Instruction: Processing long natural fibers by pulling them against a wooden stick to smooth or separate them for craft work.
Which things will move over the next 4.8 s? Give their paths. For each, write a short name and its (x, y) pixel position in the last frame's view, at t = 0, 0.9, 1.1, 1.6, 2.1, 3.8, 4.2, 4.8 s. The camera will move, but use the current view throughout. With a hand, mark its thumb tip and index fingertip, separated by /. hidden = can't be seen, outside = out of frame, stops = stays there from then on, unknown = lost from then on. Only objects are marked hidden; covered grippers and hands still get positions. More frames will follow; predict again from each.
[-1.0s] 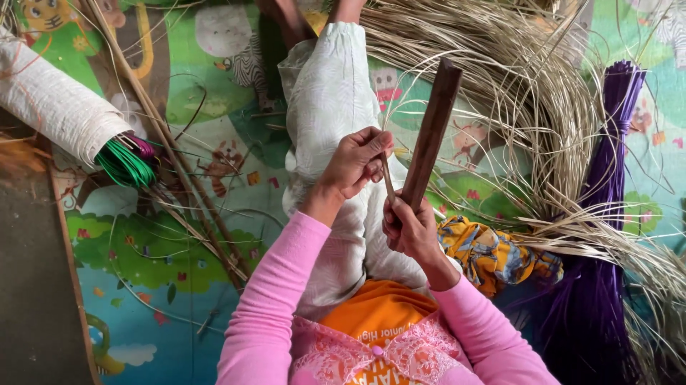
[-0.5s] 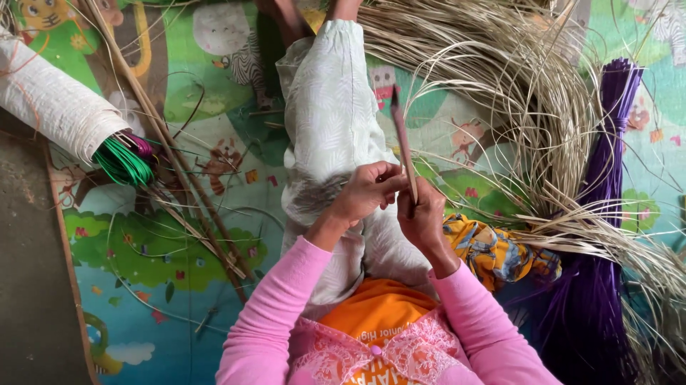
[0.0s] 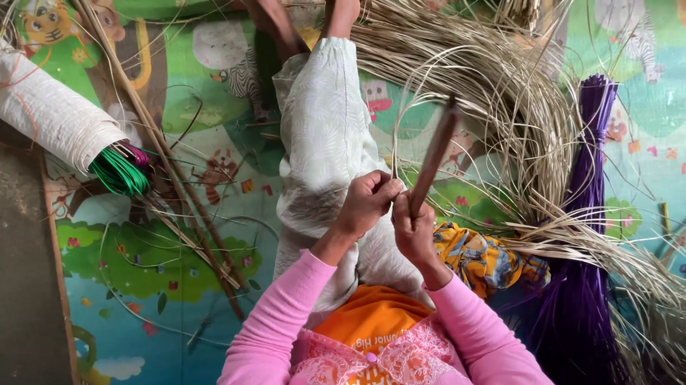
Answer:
dark brown wooden stick: (432, 158) (388, 190) (412, 185) (381, 211) (482, 123) (534, 126) (474, 168) (434, 144)
small bunch of long pale fiber strands: (394, 171) (373, 189) (378, 190) (382, 165) (317, 151) hidden (407, 148) (381, 150)
left hand: (400, 182)/(399, 190) (385, 158)/(377, 174) (380, 169)/(384, 182) (379, 165)/(371, 196) (198, 195)/(191, 186) unknown
right hand: (400, 196)/(395, 221) (369, 215)/(381, 240) (371, 215)/(366, 239) (358, 226)/(363, 244) (447, 128)/(438, 135) (524, 126)/(509, 122) (422, 183)/(406, 187) (391, 168)/(391, 182)

